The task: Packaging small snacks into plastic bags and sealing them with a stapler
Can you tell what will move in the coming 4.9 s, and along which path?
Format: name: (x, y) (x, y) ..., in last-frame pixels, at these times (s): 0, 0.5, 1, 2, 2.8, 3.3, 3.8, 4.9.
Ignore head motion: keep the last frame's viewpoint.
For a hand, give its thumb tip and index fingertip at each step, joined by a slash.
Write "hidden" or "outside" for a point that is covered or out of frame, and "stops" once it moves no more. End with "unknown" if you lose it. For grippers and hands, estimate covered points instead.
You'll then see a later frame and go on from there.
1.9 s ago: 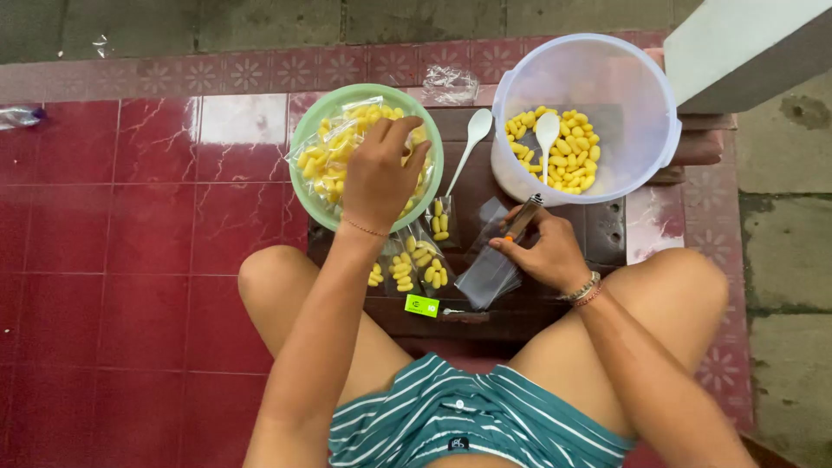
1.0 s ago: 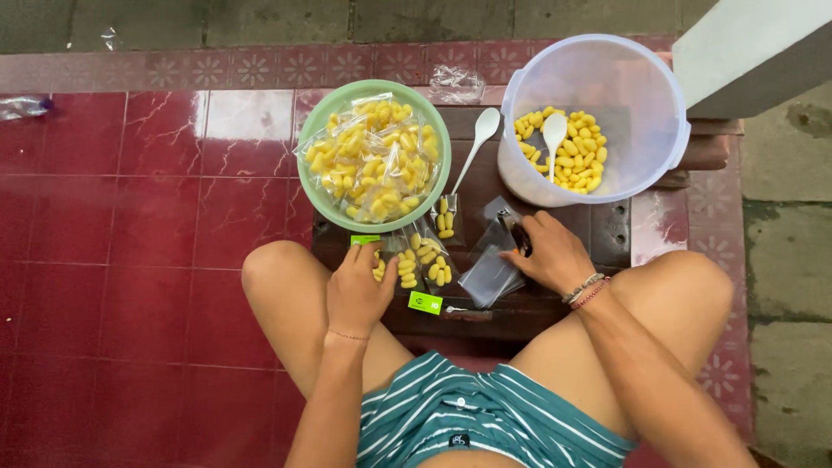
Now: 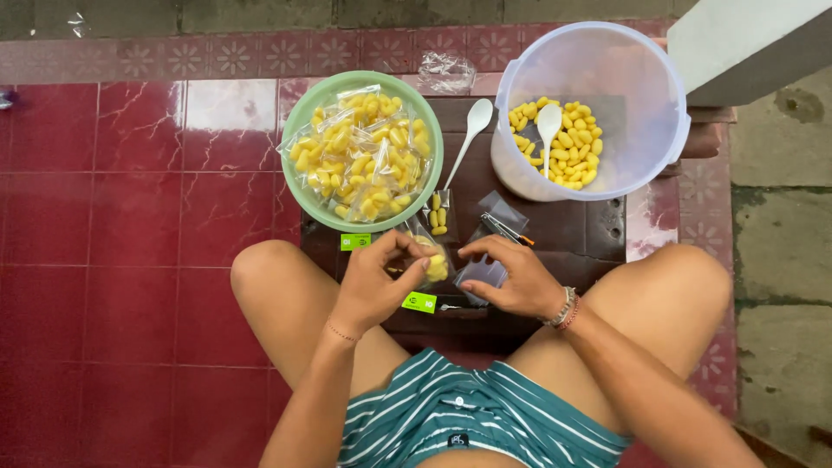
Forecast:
small clear bag of yellow snacks: (430, 261) (480, 241) (474, 240) (474, 277) (472, 290) (467, 251) (476, 262) (467, 201)
left hand: (428, 263)/(420, 258) (483, 252)/(481, 230) (476, 245)/(471, 226) (472, 287)/(475, 273) (476, 298)/(469, 285) (469, 261)/(462, 251) (482, 266)/(475, 247) (468, 205)/(464, 186)
right hand: (462, 284)/(461, 255) (492, 247)/(494, 243) (485, 247)/(484, 243) (474, 290)/(475, 269) (485, 292)/(492, 292) (499, 237)/(499, 221) (485, 257)/(484, 248) (540, 172)/(544, 169)

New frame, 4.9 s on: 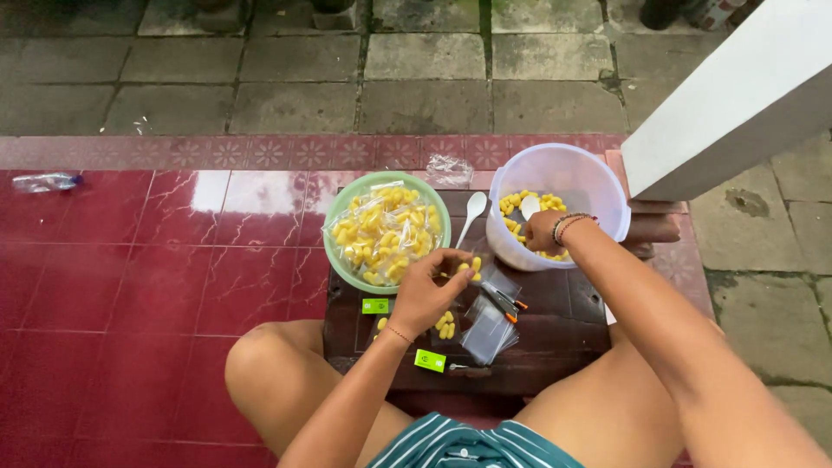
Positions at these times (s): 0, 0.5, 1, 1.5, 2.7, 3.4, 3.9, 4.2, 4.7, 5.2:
small clear bag of yellow snacks: (472, 268) (482, 238) (484, 243) (481, 244) (487, 239) (488, 243) (480, 236) (471, 237) (468, 247) (479, 247)
white plastic spoon: (530, 211) (531, 206) (528, 225) (521, 223) (554, 196) (525, 208) (555, 169) (544, 233) (526, 234) (499, 227)
left hand: (473, 271)/(469, 256) (483, 240)/(480, 227) (486, 244)/(483, 232) (482, 245)/(480, 233) (488, 250)/(487, 227) (492, 253)/(491, 231) (480, 245)/(478, 222) (470, 247)/(472, 220) (468, 256)/(470, 232) (478, 256)/(484, 235)
right hand: (529, 251)/(532, 249) (537, 234)/(542, 231) (555, 219)/(554, 223) (549, 219)/(548, 224) (604, 204)/(605, 204) (581, 202)/(582, 205) (636, 179)/(626, 176) (577, 235)/(583, 235) (554, 238)/(555, 234) (520, 213)/(520, 208)

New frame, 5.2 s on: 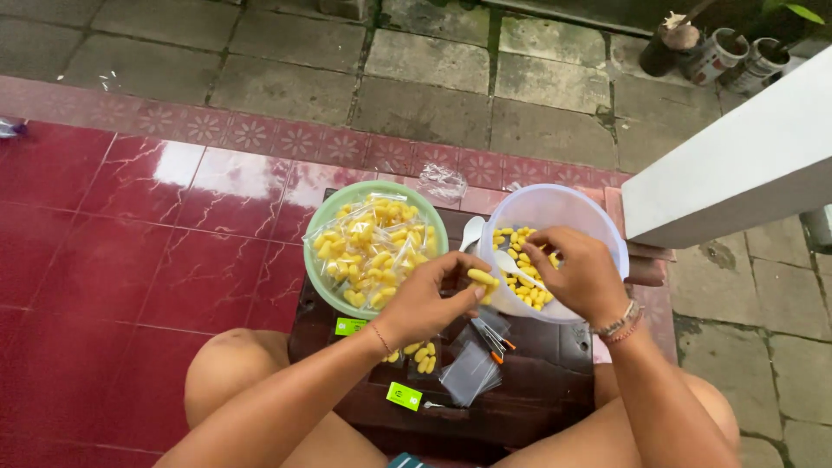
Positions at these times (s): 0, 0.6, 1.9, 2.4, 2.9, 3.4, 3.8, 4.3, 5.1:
small clear bag of yellow snacks: (482, 281) (478, 291) (478, 298) (482, 301) (480, 306) (481, 304) (482, 301) (479, 285) (479, 291)
left hand: (481, 290)/(489, 267) (480, 305)/(483, 277) (466, 283)/(468, 272) (468, 285)/(463, 275) (466, 286)/(468, 279) (464, 288)/(466, 275) (465, 290)/(467, 277) (458, 281)/(465, 280) (461, 286)/(461, 284)
right hand: (527, 246)/(528, 240) (498, 281)/(490, 277) (502, 286)/(500, 268) (504, 287)/(507, 280) (504, 291)/(514, 272) (506, 287)/(507, 277) (505, 296)/(508, 278) (499, 291)/(502, 272) (501, 292)/(506, 291)

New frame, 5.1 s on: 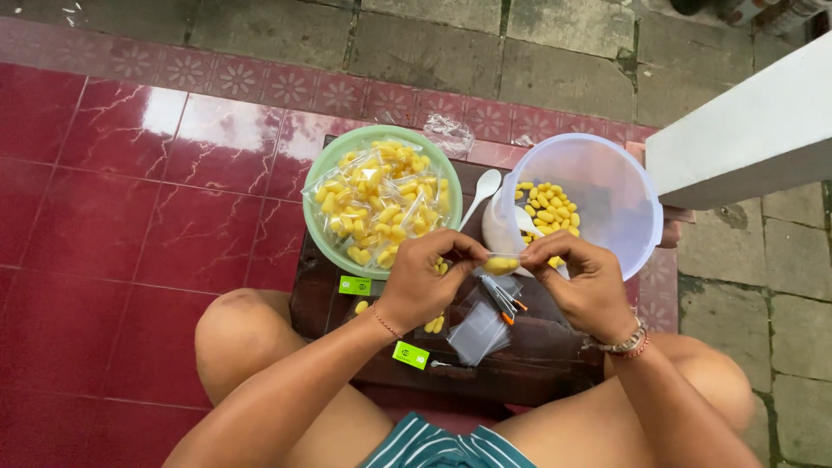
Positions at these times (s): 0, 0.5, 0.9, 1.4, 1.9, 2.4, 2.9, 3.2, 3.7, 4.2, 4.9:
metal stapler with orange tips: (502, 298) (502, 298) (502, 298) (502, 298) (502, 298) (502, 298) (502, 298) (500, 299) (496, 289) (564, 270) (527, 254)
small clear bag of yellow snacks: (502, 263) (501, 261) (501, 259) (500, 245) (500, 251) (499, 273) (488, 276) (477, 266) (473, 269) (478, 279) (493, 272)
left hand: (482, 257)/(483, 255) (484, 253)/(488, 248) (484, 257)/(487, 249) (478, 242)/(485, 243) (480, 250)/(487, 256) (496, 277)/(500, 254) (489, 274)/(488, 271) (477, 261)/(473, 260) (473, 262)/(468, 260) (476, 267)/(476, 266) (492, 266)/(487, 265)
right hand: (524, 262)/(530, 261) (526, 259)/(530, 247) (522, 262)/(526, 247) (517, 250)/(520, 249) (522, 253)/(522, 254) (521, 269)/(521, 267) (522, 273)/(520, 262) (505, 321)/(513, 305) (496, 303)/(510, 287) (574, 277)/(548, 257) (495, 297)/(512, 236)

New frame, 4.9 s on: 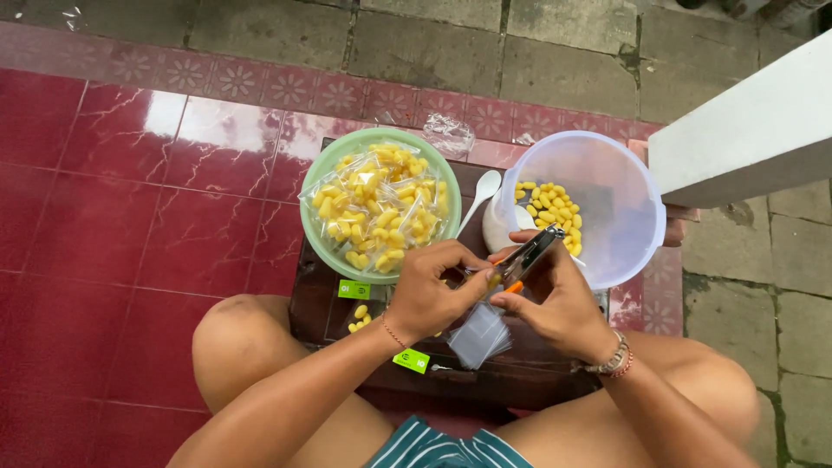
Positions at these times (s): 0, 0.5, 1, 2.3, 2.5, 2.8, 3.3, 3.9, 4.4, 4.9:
metal stapler with orange tips: (528, 257) (528, 260) (529, 266) (553, 264) stops
left hand: (493, 270)/(488, 270) (493, 274)/(489, 273) (493, 276)/(488, 278) (494, 280)/(497, 268) (499, 284)/(503, 272) (500, 291)/(510, 283) (500, 289)/(515, 277) (500, 292)/(515, 265) stops
right hand: (496, 301)/(513, 239) (495, 299)/(511, 252) (493, 302)/(504, 261) (501, 294)/(525, 264) (498, 297)/(522, 267) (498, 297)/(521, 267) (501, 291)/(526, 260) stops

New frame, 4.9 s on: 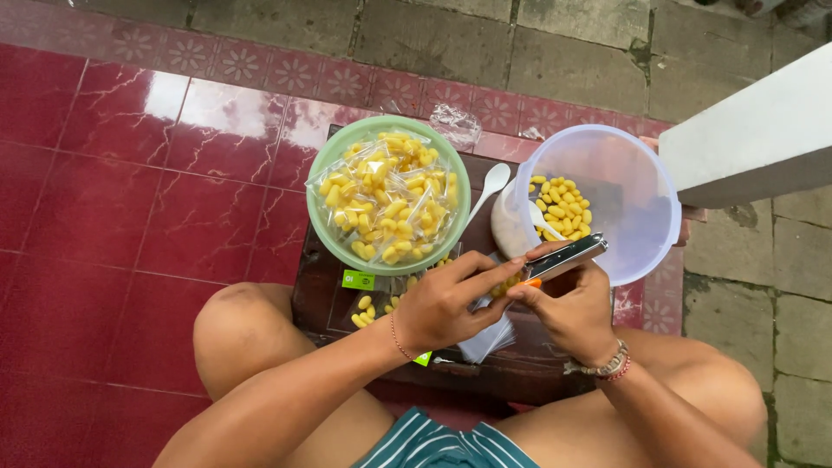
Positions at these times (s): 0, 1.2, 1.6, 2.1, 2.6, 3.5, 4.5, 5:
metal stapler with orange tips: (564, 260) (564, 260) (563, 261) (569, 277) (520, 313) (503, 302) (527, 304) hidden
small clear bag of yellow snacks: (507, 282) (507, 282) (506, 283) (473, 233) hidden hidden hidden hidden
small clear bag of yellow snacks: hidden hidden hidden (438, 314) (438, 314) (438, 314) (438, 314) (465, 300)
left hand: (511, 289)/(524, 262) (505, 292)/(522, 270) (506, 291)/(519, 273) (469, 247)/(470, 205) (372, 169)/(367, 131) (362, 158)/(363, 145) (378, 167)/(384, 165) (463, 277)/(462, 244)
right hand: (514, 291)/(537, 257) (505, 290)/(526, 265) (510, 290)/(533, 258) (522, 316)/(542, 266) (529, 352)/(525, 313) (519, 325)/(522, 287) (450, 301)/(452, 296) (487, 300)/(486, 298)

